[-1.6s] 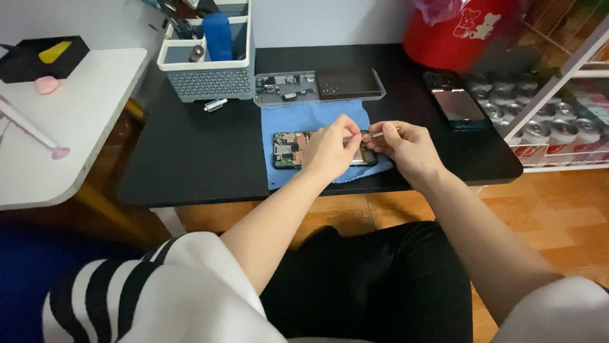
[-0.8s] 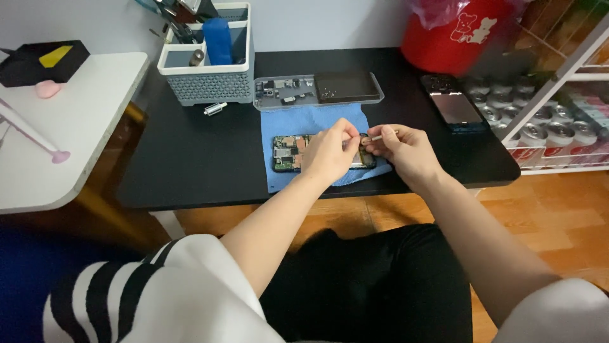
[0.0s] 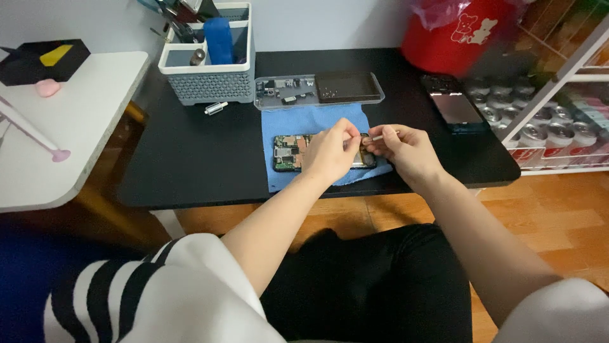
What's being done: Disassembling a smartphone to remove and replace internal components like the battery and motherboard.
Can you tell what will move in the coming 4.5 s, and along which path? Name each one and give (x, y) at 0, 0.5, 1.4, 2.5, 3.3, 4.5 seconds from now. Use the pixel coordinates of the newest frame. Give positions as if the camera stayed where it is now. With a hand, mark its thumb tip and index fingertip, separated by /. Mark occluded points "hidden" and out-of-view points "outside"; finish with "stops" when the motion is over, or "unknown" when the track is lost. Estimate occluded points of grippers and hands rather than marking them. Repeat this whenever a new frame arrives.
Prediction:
thin metal screwdriver: (379, 137) (379, 137) (379, 137) (379, 136) (395, 131) (386, 137)
left hand: (358, 139)/(355, 138) (358, 139)/(356, 139) (357, 139)/(357, 139) (356, 137)/(357, 138) (359, 140)/(356, 137) (356, 147)/(368, 149)
right hand: (383, 126)/(369, 132) (382, 126)/(369, 133) (383, 125)/(369, 132) (383, 126)/(369, 130) (403, 120)/(387, 122) (389, 126)/(378, 132)

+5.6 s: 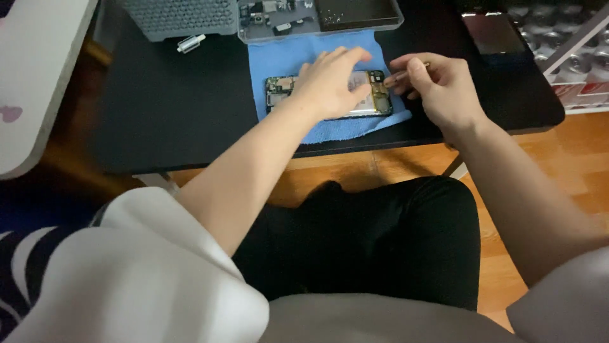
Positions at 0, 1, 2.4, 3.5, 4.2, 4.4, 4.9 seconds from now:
thin metal screwdriver: (402, 74) (403, 73) (412, 72) (412, 70) (410, 72) (405, 73) (388, 71)
small black phone component: (283, 28) (284, 19) (382, 89) (383, 94) (381, 90) (382, 91) hidden
left hand: (367, 87)/(371, 58) (284, 29)/(277, 23) (392, 102)/(379, 70) (394, 110)/(380, 77) (383, 99)/(375, 87) (387, 101)/(372, 84) (388, 107)/(366, 87)
right hand: (409, 62)/(391, 65) (412, 61)/(392, 64) (420, 59)/(400, 59) (421, 59)/(402, 58) (418, 59)/(399, 59) (412, 60)/(394, 62) (390, 58)/(374, 60)

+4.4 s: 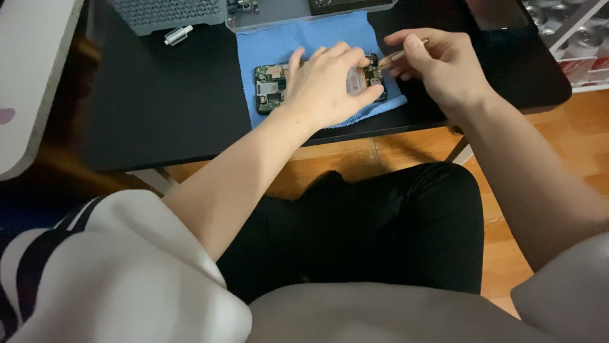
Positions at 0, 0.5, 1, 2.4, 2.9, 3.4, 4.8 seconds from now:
thin metal screwdriver: (399, 55) (381, 54) (376, 54) (368, 46) (388, 55) (407, 65) (390, 55)
left hand: (380, 86)/(365, 69) (382, 92)/(359, 72) (380, 92)/(360, 69) (379, 90)/(360, 55) (379, 89)/(361, 69) (380, 89)/(365, 65) (375, 82)/(372, 72)
right hand: (406, 40)/(387, 43) (382, 40)/(367, 42) (374, 45)/(361, 48) (356, 53)/(376, 57) (367, 50)/(409, 67) (414, 66)/(414, 66) (388, 70)/(388, 72)

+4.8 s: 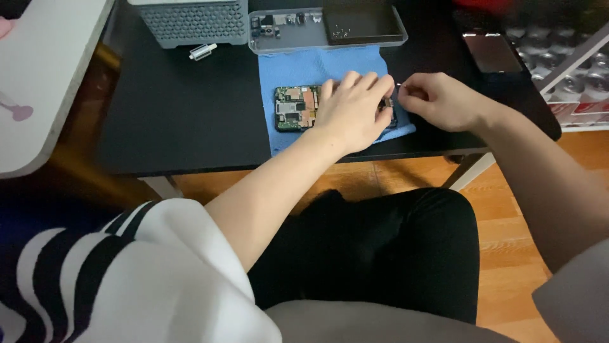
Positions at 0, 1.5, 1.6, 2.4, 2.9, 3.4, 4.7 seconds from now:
thin metal screwdriver: (402, 86) (408, 81) (408, 82) (418, 85) (410, 87) stops
left hand: (389, 110)/(387, 100) (379, 105)/(382, 99) (379, 105)/(382, 96) (385, 97)/(384, 100) stops
right hand: (401, 99)/(399, 100) (392, 99)/(390, 106) (399, 88)/(388, 98) (420, 72)/(416, 84) (410, 77)/(409, 85) (407, 81)/(406, 87) (407, 75)/(410, 84)

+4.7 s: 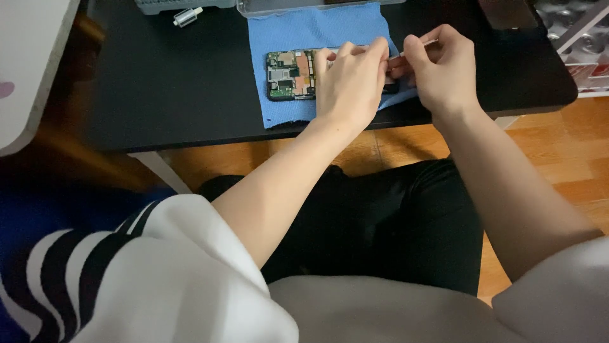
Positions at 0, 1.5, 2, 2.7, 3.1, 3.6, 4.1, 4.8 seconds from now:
right hand: (408, 37)/(412, 47) (407, 46)/(419, 63) (407, 44)/(418, 60) (408, 36)/(409, 50) (404, 37)/(405, 51) (402, 37)/(409, 56) (397, 42)/(408, 60) (401, 39)/(411, 55)

